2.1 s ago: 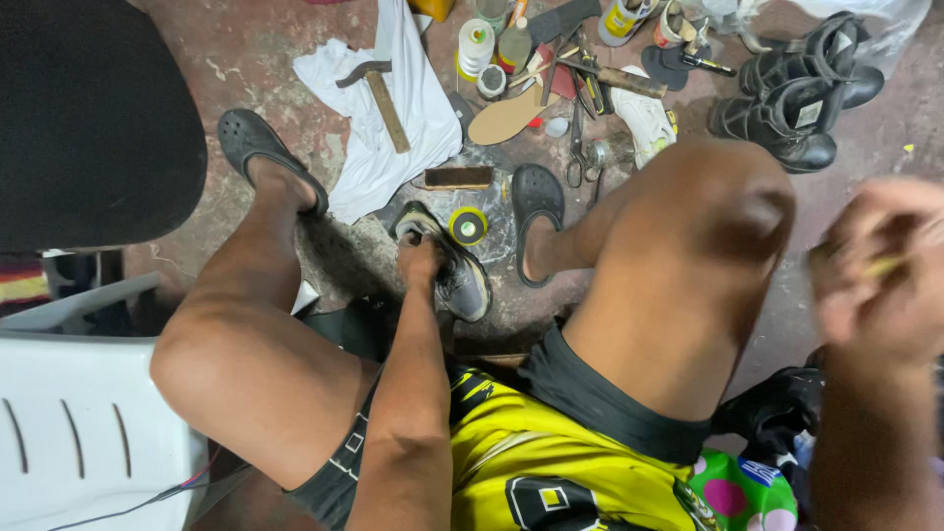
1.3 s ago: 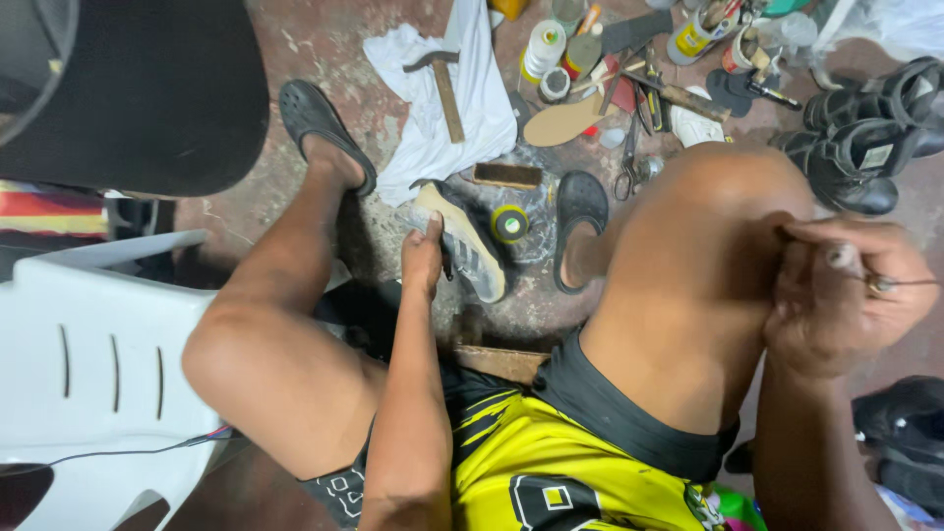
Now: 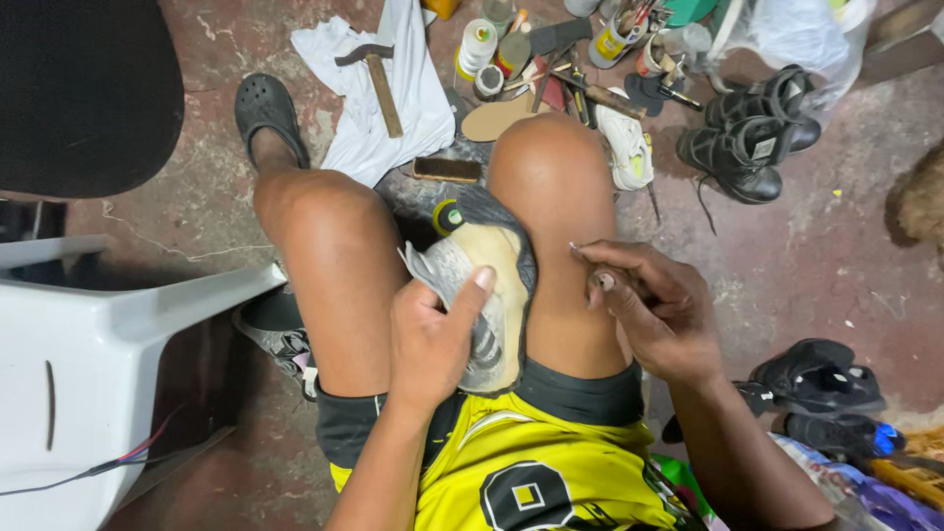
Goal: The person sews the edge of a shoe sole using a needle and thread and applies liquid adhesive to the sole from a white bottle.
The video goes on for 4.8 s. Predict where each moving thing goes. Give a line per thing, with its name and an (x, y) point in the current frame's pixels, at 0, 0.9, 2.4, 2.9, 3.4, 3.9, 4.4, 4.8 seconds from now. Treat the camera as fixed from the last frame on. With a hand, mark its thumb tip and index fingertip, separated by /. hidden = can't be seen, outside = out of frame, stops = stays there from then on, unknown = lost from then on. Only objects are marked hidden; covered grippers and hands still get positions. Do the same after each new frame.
gray and beige sneaker with black sole: (484, 292) (464, 279) (465, 284) (463, 280) (468, 277) (459, 279) (449, 282) (450, 278)
stitching awl with wooden handle: (605, 276) (568, 263) (546, 245) (548, 241) (559, 233) (541, 240) (572, 229) (596, 221)
left hand: (486, 278)/(490, 282) (474, 278)/(470, 274) (479, 283)/(473, 269) (480, 282)/(476, 271) (493, 281)/(474, 298) (477, 284)/(474, 308) (468, 284)/(469, 275) (470, 286)/(471, 282)
right hand: (602, 281)/(585, 254) (552, 271)/(524, 246) (549, 258)/(511, 239) (562, 248)/(517, 239) (550, 244)/(521, 237) (542, 246)/(509, 239) (524, 253)/(494, 243) (502, 253)/(502, 238)

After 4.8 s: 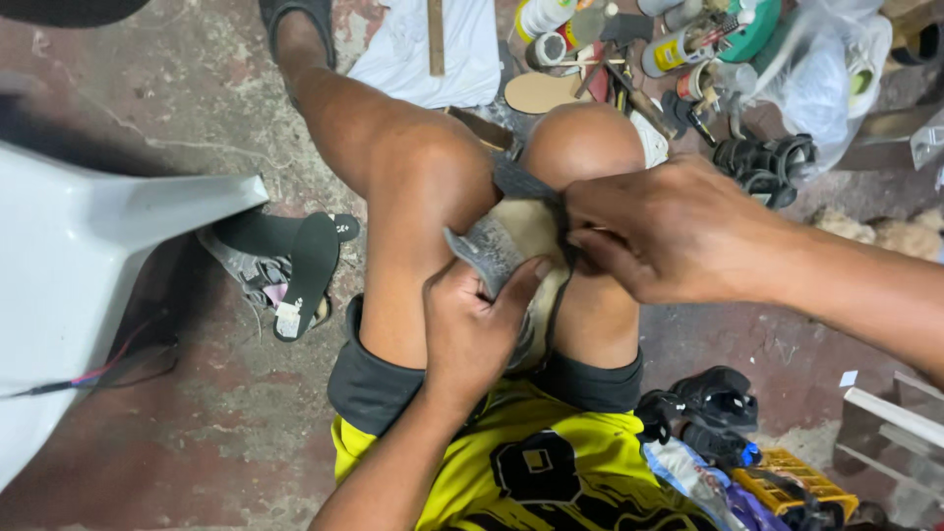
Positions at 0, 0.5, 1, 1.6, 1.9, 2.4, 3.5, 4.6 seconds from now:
gray and beige sneaker with black sole: (516, 251) (601, 246) (598, 237) (557, 254) (541, 248) (532, 248) (536, 252) (525, 256)
stitching awl with wooden handle: (673, 233) (694, 230) (714, 231) hidden hidden hidden hidden hidden
left hand: (541, 266)/(536, 261) (554, 271)/(555, 245) (560, 278)/(557, 265) (509, 257)/(512, 250) (507, 256)/(515, 273) (499, 261)/(508, 274) (493, 271)/(494, 289) (494, 269)/(501, 288)
right hand: (587, 241)/(593, 226) (667, 236)/(684, 235) (679, 235)/(691, 232) (631, 263)/(636, 253) (627, 263)/(631, 253) (628, 267)/(617, 256) (605, 270)/(633, 248) (598, 267)/(618, 254)

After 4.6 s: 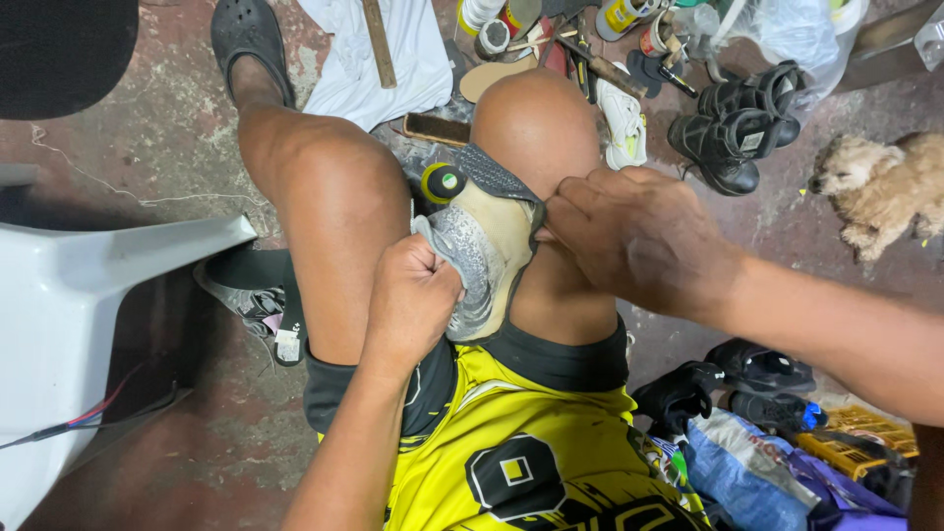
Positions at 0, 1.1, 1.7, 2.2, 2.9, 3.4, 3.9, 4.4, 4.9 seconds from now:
gray and beige sneaker with black sole: (481, 245) (475, 221) stops
stitching awl with wooden handle: hidden hidden (580, 226) (573, 213) (568, 219) (560, 243) (549, 253) (533, 279) (554, 266)
black sewing thread: hidden hidden (518, 247) (531, 246) (514, 243) (470, 256) (470, 284) (456, 274) (448, 271)
left hand: (457, 263)/(466, 280) (541, 269)/(523, 236) (473, 248)/(468, 233) (498, 250)/(490, 233) (488, 246)/(495, 245) (430, 252)/(419, 251) (458, 328)/(440, 311) (429, 313)/(412, 266) (417, 307)/(405, 258)
right hand: (548, 242)/(565, 225) (559, 240)/(605, 226) (541, 245)/(559, 217) (537, 237)/(538, 244) (525, 229)/(513, 213) (495, 277)/(500, 224) (487, 271)/(501, 227) (503, 266)/(515, 254) (514, 272)/(524, 257)

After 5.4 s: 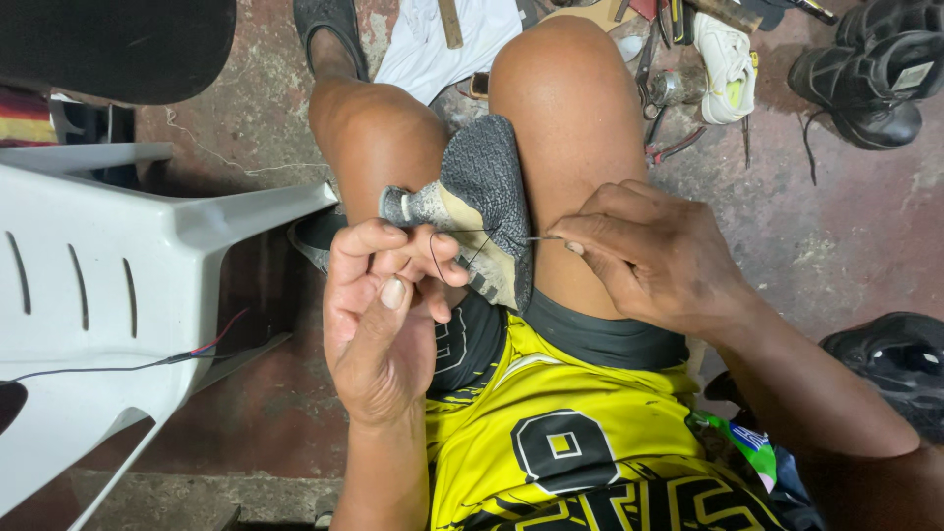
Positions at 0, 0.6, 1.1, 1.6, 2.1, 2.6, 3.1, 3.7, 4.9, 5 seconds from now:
stitching awl with wooden handle: (568, 239) (605, 284) (695, 271) (566, 259) (548, 250) (558, 271) (569, 277) (681, 164) (611, 241) (606, 247)
black sewing thread: (460, 251) (522, 282) (499, 266) (479, 252) (478, 251) (520, 271) (549, 279) (496, 258) (510, 270) (518, 270)
left hand: (397, 284)/(397, 243) (465, 265)/(475, 241) (530, 266)/(515, 207) (436, 255)/(422, 224) (452, 260)/(431, 226) (499, 270)/(481, 265) (527, 269)/(519, 247) (525, 276)/(464, 298) (527, 287)/(421, 198) (526, 284)/(422, 196)
right hand: (579, 244)/(562, 227) (593, 282)/(578, 283) (711, 260)/(682, 268) (536, 263)/(534, 253) (553, 255)/(546, 250) (573, 271)/(569, 271) (582, 274)/(578, 277) (647, 180)/(641, 174) (694, 226)/(669, 179) (628, 253)/(610, 209)

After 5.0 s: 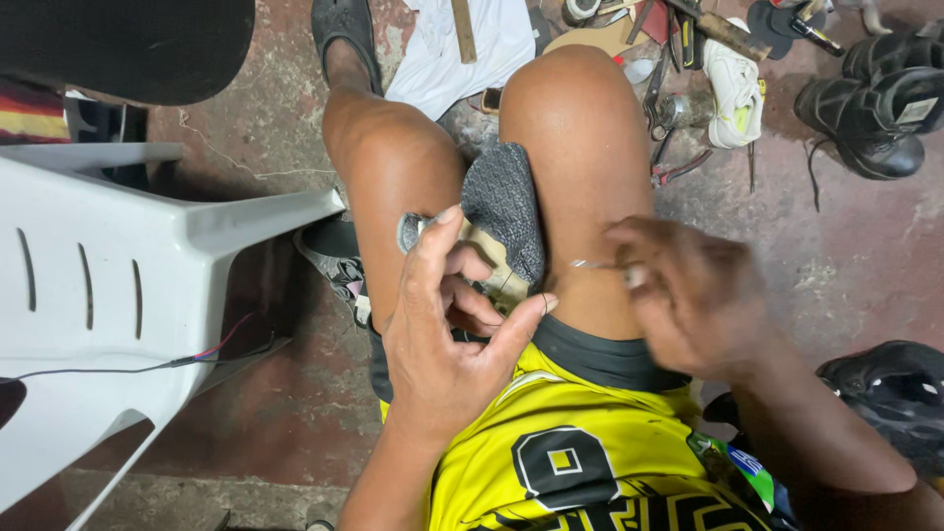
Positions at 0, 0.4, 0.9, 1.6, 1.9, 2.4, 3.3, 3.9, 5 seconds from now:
gray and beige sneaker with black sole: (491, 233) (488, 240) (538, 240) (515, 230) (515, 227) (513, 228) (494, 227) stops
stitching awl with wooden handle: (619, 267) (643, 269) (637, 234) (622, 218) (621, 214) (613, 212) (598, 235) (656, 249) (679, 206)
black sewing thread: (534, 286) (576, 287) (641, 253) (614, 227) (424, 250) (407, 245) (381, 204) (394, 206) (594, 220)
left hand: (543, 301)/(448, 210) (397, 273)/(384, 259) (510, 298)/(516, 273) (430, 247)/(438, 249) (387, 259)/(357, 310) (301, 268)/(299, 261) (461, 242)/(463, 221) (452, 256)/(456, 251) (455, 246)/(456, 218)
right hand: (640, 274)/(626, 231) (616, 281)/(612, 212) (560, 285)/(583, 178) (545, 255)/(568, 156) (538, 253)/(560, 156) (538, 245)/(558, 153) (532, 284)/(556, 144) (602, 255)/(621, 248) (674, 207)/(661, 209)

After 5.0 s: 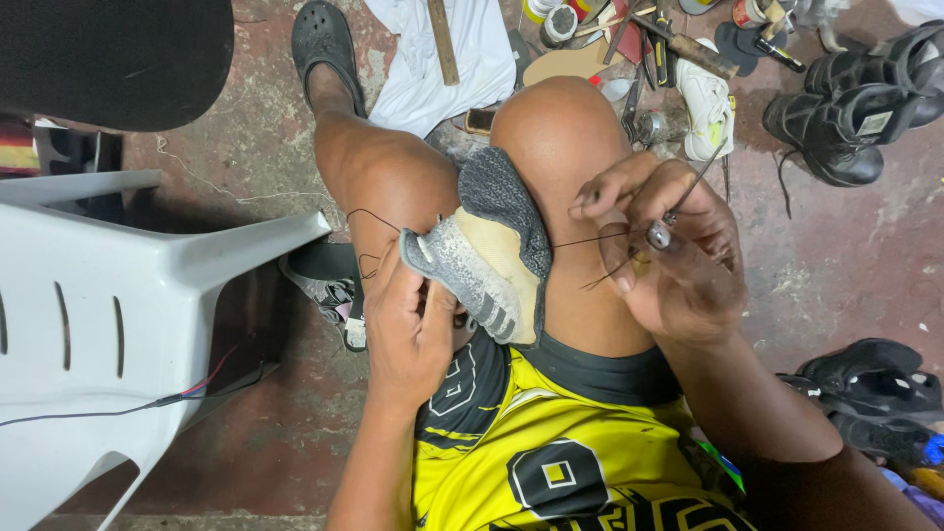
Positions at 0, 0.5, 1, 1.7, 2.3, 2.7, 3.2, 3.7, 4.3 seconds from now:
gray and beige sneaker with black sole: (484, 254) (491, 253) (489, 264) (485, 272) (614, 327) (612, 355) (552, 318) (507, 269) (521, 340)
stitching awl with wooden handle: (662, 230) (595, 256) (575, 256) (689, 246) (673, 244) (644, 246) (606, 248) hidden hidden
black sewing thread: (583, 243) (375, 231) (377, 240) (371, 264) hidden hidden hidden hidden hidden
left hand: (449, 272)/(448, 245) (467, 282)/(459, 278) (463, 291)/(439, 316) (503, 281)/(492, 278) (654, 412)/(617, 383) (646, 448)/(609, 416) (578, 382)/(563, 359) (521, 284)/(511, 316) (469, 402)/(467, 199)
right hand: (659, 231)/(646, 233) (554, 257)/(567, 256) (531, 249)/(546, 259) (693, 201)/(670, 214) (709, 298)/(645, 262) (705, 337)/(584, 267) (658, 286)/(578, 255) (541, 313)/(534, 195) (569, 349)/(493, 273)

